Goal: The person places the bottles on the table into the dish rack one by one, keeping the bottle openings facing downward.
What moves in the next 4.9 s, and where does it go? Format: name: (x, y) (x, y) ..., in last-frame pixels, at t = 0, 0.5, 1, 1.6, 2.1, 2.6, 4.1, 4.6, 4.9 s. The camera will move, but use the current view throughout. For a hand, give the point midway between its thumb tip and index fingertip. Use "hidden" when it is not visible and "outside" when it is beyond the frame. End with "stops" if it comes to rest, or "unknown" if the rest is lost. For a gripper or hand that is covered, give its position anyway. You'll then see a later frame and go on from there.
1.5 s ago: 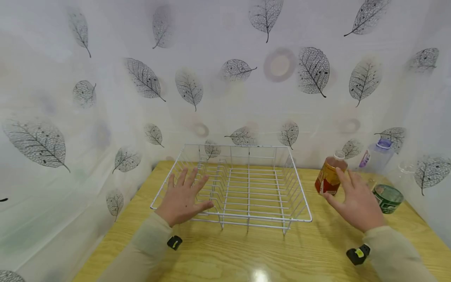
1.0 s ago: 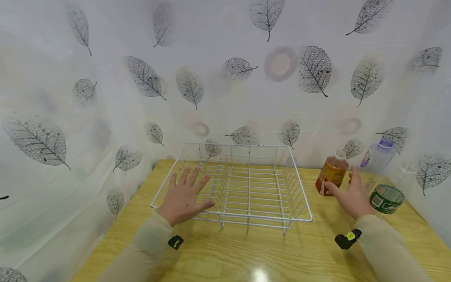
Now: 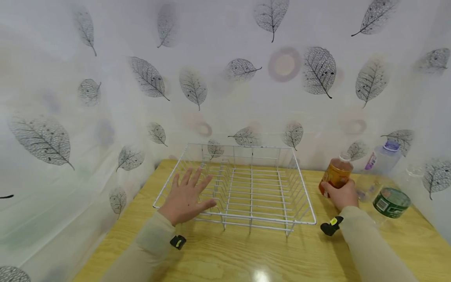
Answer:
bottle with red and yellow label: (336, 175) (337, 174) (325, 163) (277, 177) (253, 193) (256, 197) (256, 179) (265, 186) (266, 188)
right hand: (336, 180) (339, 179) (330, 168) (285, 179) (263, 194) (261, 196) (273, 172) (270, 176) (270, 178)

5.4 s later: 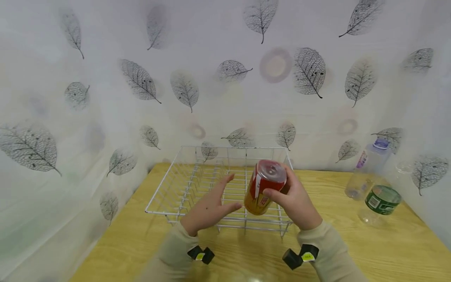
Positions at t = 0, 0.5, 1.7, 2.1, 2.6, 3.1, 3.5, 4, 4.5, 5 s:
bottle with red and yellow label: (264, 189) (267, 187) (268, 170) (256, 152) (238, 143) (234, 150) stops
left hand: (238, 188) (191, 179) (160, 186) stops
right hand: (266, 177) (269, 175) (272, 158) (257, 139) (241, 129) (236, 137) (238, 138) (242, 140) (251, 130) (275, 121)

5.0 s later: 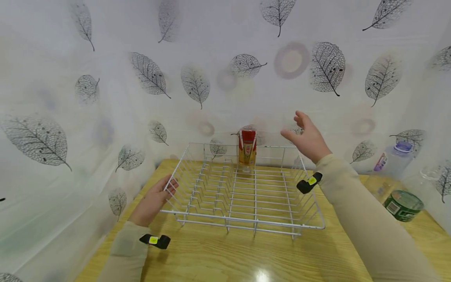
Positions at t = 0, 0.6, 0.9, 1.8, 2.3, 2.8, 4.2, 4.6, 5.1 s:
clear bottle with green label: (405, 204) (405, 204) (405, 204) (405, 203) (400, 202) (392, 197) (285, 183) (262, 190) (257, 195)
left hand: (171, 182) (170, 181) (170, 182) (170, 182) (171, 182) (171, 181) (234, 183) (256, 195) (252, 194)
right hand: (290, 119) (362, 130) (417, 147) (399, 199) (390, 204) (381, 200) (295, 188) (274, 191) (267, 194)

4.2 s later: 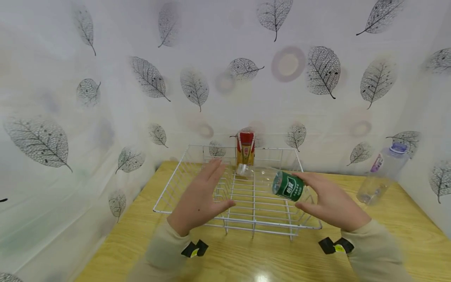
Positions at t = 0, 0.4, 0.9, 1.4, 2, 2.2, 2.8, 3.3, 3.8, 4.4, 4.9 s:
clear bottle with green label: (283, 183) (260, 191) (255, 195) (255, 197) (256, 184) (257, 185) (265, 194) (274, 189) (282, 186) (284, 185) (292, 180)
left hand: (232, 183) (254, 195) (250, 195) (249, 197) (251, 190) (255, 190) (263, 199) (252, 189) (210, 182) (172, 176) (169, 180)
right hand: (292, 188) (271, 191) (265, 194) (264, 196) (286, 169) (286, 166) (264, 181) (275, 174) (285, 169) (287, 168) (297, 162)

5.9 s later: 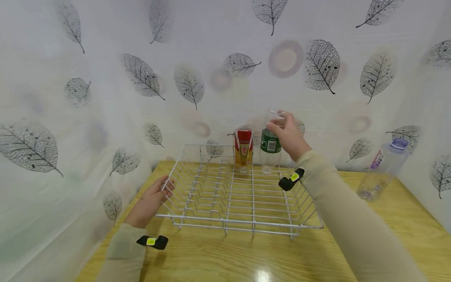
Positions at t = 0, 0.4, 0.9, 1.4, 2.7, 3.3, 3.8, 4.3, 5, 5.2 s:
right hand: (273, 116) (270, 119) (267, 124) (266, 129) (288, 125) (328, 127) (376, 141) (411, 172) (382, 182) (379, 182)

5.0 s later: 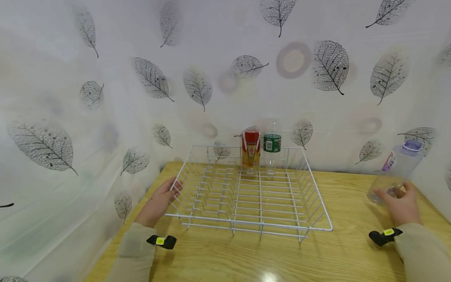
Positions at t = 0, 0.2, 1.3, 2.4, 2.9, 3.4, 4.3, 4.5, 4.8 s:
clear bottle with purple neck: (395, 172) (394, 172) (399, 166) (317, 144) (269, 172) (267, 192) (267, 196) (267, 191) (272, 183)
left hand: (175, 182) (175, 182) (175, 183) (192, 171) (236, 176) (259, 191) (259, 197) (258, 194) (260, 188)
right hand: (394, 185) (391, 184) (378, 179) (324, 165) (294, 179) (277, 192) (274, 193) (275, 184) (293, 169)

